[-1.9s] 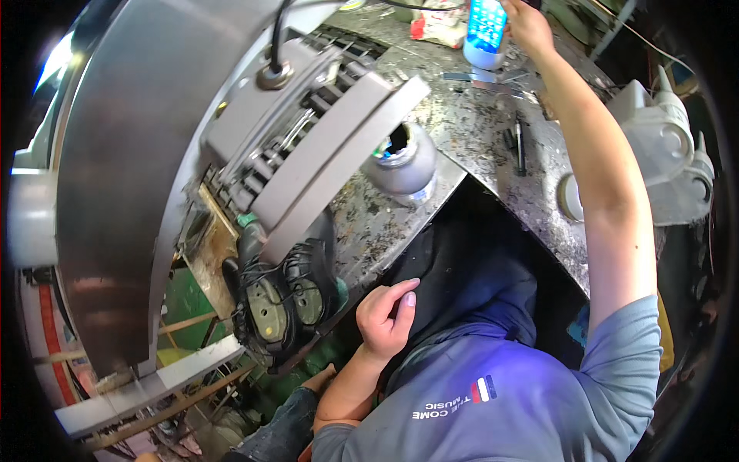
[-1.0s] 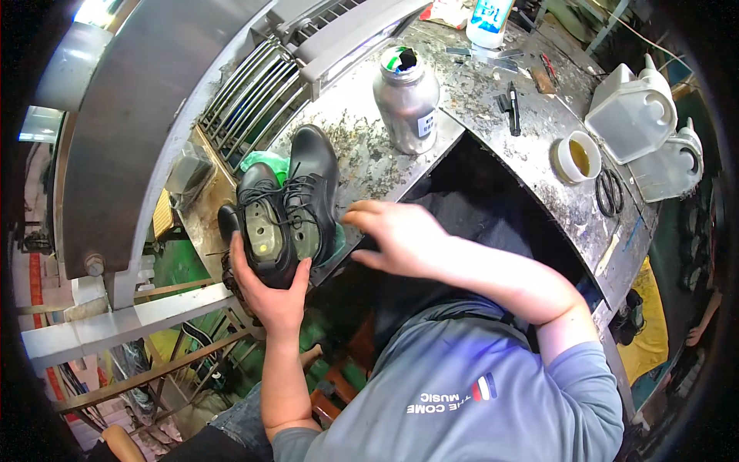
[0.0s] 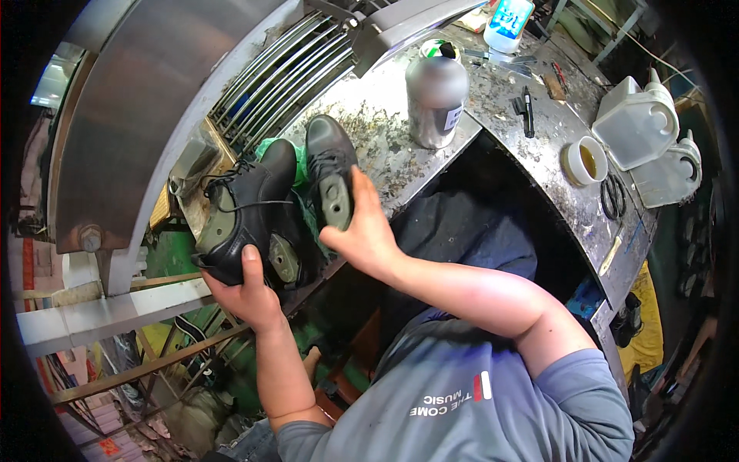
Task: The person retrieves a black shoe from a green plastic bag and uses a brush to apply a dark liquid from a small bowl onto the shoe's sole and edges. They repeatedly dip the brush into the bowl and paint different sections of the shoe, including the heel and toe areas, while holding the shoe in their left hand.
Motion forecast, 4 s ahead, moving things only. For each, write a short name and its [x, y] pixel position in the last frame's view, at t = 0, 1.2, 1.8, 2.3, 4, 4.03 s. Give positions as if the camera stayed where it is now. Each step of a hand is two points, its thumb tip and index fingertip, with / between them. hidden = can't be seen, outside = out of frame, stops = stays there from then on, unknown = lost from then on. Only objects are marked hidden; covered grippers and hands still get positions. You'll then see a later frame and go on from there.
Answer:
black leather shoe: [330, 179] [339, 158] [359, 158] stops
black leather shoe: [246, 214] [238, 232] [230, 227] [222, 246] [319, 197] [319, 197]
green plastic bag: [291, 164] [291, 164] [287, 165] [291, 168] [530, 248] [531, 246]
green bottle cap: hidden [310, 181] hidden hidden [560, 248] [560, 248]
left hand: [244, 249]/[213, 239] [243, 273]/[208, 258] [218, 275]/[203, 261] [233, 275]/[206, 263] [450, 314]/[428, 261] [449, 307]/[431, 257]
right hand: [326, 228]/[361, 166] [372, 208]/[354, 164] [301, 189]/[305, 189] [327, 149]/[312, 142] [550, 254]/[541, 232] [548, 253]/[541, 233]

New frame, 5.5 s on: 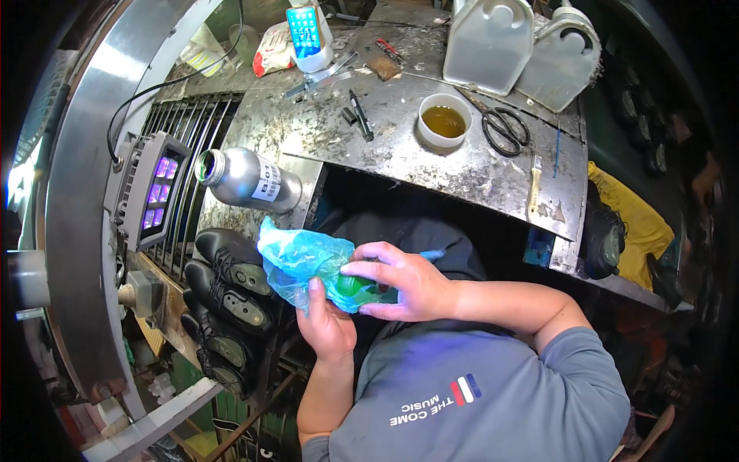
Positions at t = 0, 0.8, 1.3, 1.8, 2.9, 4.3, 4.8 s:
green plastic bag: [314, 266] [289, 279] [308, 275] [290, 265] [257, 177] [282, 184] [287, 180]
green bottle cap: [354, 283] [353, 265] [368, 277] [352, 274] [221, 132] [222, 130] [226, 142]
silver metal bottle: [251, 180] [251, 180] [251, 180] [251, 180] [251, 180] [263, 171] [269, 168]
left hand: [311, 282]/[309, 258] [307, 291]/[296, 264] [279, 289]/[284, 259] [315, 305]/[236, 264] [233, 163]/[200, 156] [259, 154]/[234, 129] [269, 159]/[242, 132]
right hand: [367, 311]/[350, 269] [348, 293]/[341, 245] [378, 302]/[343, 265] [368, 301]/[322, 262] [215, 146]/[219, 143] [241, 145]/[207, 127] [252, 144]/[208, 150]

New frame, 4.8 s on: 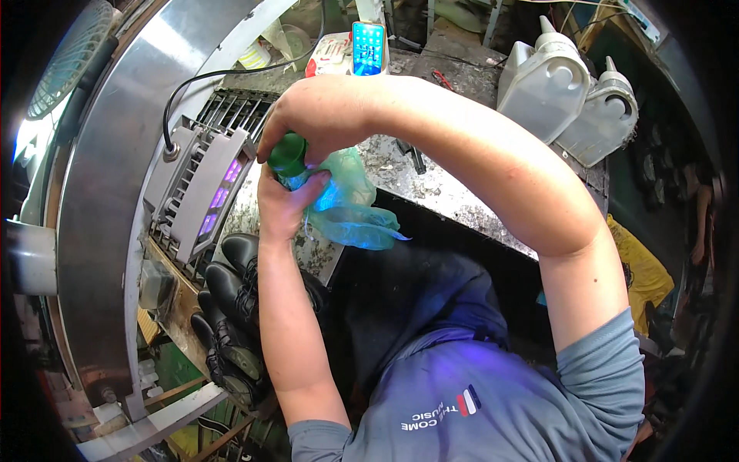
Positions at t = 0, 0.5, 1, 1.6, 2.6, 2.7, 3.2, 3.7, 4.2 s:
green bottle cap: [288, 152] [272, 160] [266, 159] [270, 164] [268, 163] [271, 161] [271, 161] [271, 161] hidden
left hand: [326, 178]/[298, 143] [331, 191]/[298, 149] [328, 190]/[308, 156] [327, 185]/[309, 162] [334, 189]/[301, 158] [333, 189]/[297, 156] [332, 185]/[305, 161] [336, 187]/[312, 163] [316, 193]/[284, 168]
right hand: [317, 161]/[265, 156] [286, 182]/[289, 141] [280, 187]/[289, 143] [281, 187]/[296, 152] [290, 180]/[295, 151] [290, 181]/[296, 152] [284, 186]/[298, 155] [291, 177]/[298, 156] [262, 190]/[282, 169]

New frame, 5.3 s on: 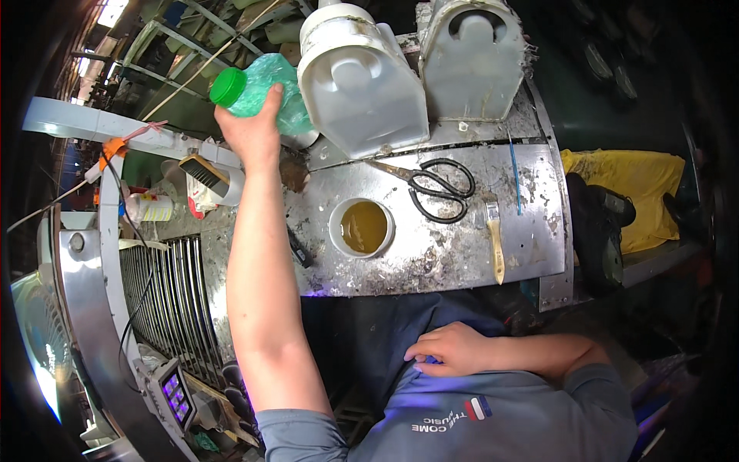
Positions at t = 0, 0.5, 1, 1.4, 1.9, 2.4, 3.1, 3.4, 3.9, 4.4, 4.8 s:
black leather shoe: [232, 387] [232, 387] [232, 387] [232, 387] [232, 387] [252, 370] [343, 453] [336, 409] [334, 403] [349, 438] [342, 438]
black leather shoe: [223, 446] [223, 446] [223, 446] [223, 446] [262, 420] [262, 415] [258, 449] stops
green plastic bag: [274, 92] [278, 102] [277, 124] stops
green bottle cap: [229, 87] [239, 79] hidden hidden hidden hidden [241, 76] [241, 76] [241, 76] [241, 76] hidden
silver metal bottle: [283, 112] [285, 113] [292, 129] stops
wooden-handled brush: [495, 243] [495, 243] [495, 243] [495, 243] [495, 243] [495, 243] [495, 243] [496, 243] [513, 240] [388, 225] [364, 206]
left hand: [279, 84]/[234, 88] [248, 97]/[217, 101] [292, 338]/[323, 295] [331, 410]/[303, 398] [265, 409]/[239, 402] [263, 410]/[245, 403] [321, 441]/[325, 423] [343, 430]/[335, 386] [340, 414]/[333, 377] [349, 414]/[313, 403] [332, 426]/[313, 424]
right hand: [420, 369]/[412, 359] [412, 364]/[404, 353] [409, 379]/[405, 371] [408, 382]/[404, 375] [323, 408]/[292, 385] [267, 365]/[279, 346] [393, 379]/[388, 420] [505, 258]/[491, 238] [509, 234]/[499, 229] [372, 246]/[368, 221] [354, 219]/[349, 202]

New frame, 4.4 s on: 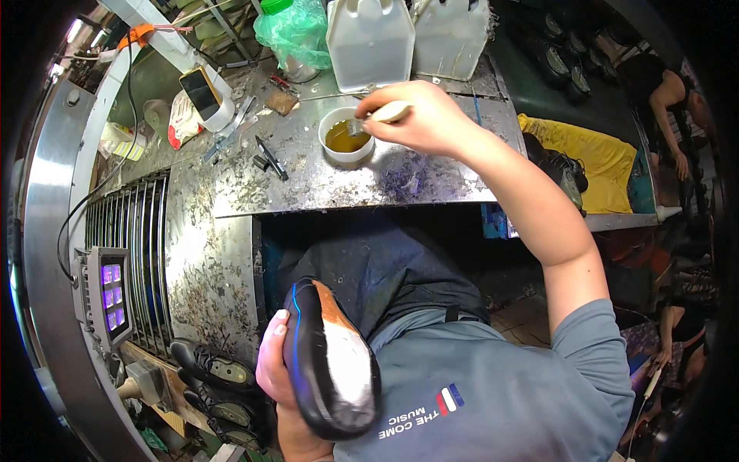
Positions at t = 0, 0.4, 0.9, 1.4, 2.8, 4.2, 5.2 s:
black leather shoe: [330, 358] [324, 350] [317, 349] [310, 343] [301, 343] [296, 348] [298, 358]
wooden-handled brush: [382, 115] [360, 105] [363, 122] [368, 123] [377, 109] [350, 243] [367, 121]
left hand: [323, 341]/[282, 319] [305, 351]/[283, 339] [286, 353]/[280, 344] [281, 350]/[278, 341] [280, 354]/[280, 347] [282, 367]/[286, 363] [282, 366]/[275, 361]
right hand: [367, 131]/[363, 115] [350, 114]/[347, 103] [356, 129]/[351, 120] [363, 132]/[361, 123] [361, 117]/[357, 102] [332, 263]/[318, 244] [355, 126]/[350, 113]

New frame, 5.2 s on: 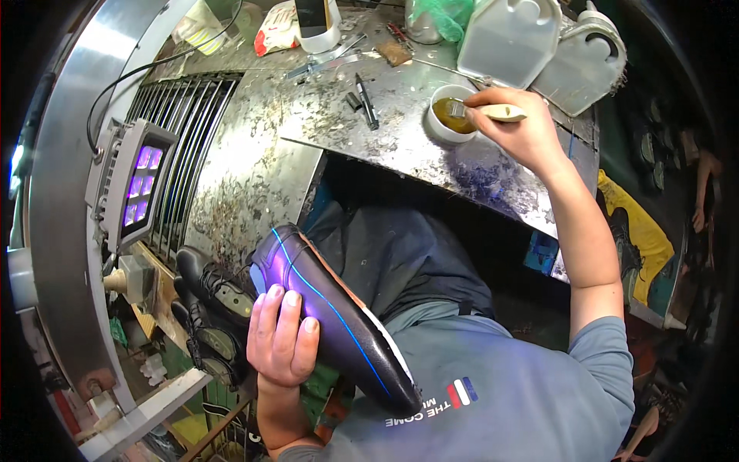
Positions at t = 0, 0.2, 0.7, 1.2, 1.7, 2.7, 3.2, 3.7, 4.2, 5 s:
black leather shoe: [334, 320] [327, 323] [325, 327] [325, 328] [324, 329] [320, 320] [320, 315] [310, 308] [299, 301] [317, 310]
wooden-handled brush: [487, 112] [474, 135] [362, 242] [365, 252] [394, 257] [462, 320] [482, 335] [476, 339] [441, 309] [412, 286]
left hand: [311, 321]/[311, 317] [307, 324]/[307, 321] [305, 332]/[311, 330] [306, 334]/[313, 331] [301, 332]/[307, 329] [298, 313]/[281, 293] [309, 311]/[275, 280] [335, 326]/[294, 287] [354, 349]/[316, 298] [334, 348]/[316, 296]
right hand: [475, 111]/[474, 97] [442, 151]/[436, 129] [334, 265]/[330, 247] [336, 275]/[335, 259] [363, 290]/[359, 281] [409, 344]/[405, 336] [412, 351]/[409, 336] [388, 349]/[372, 335] [368, 311]/[354, 304] [365, 301]/[357, 285]

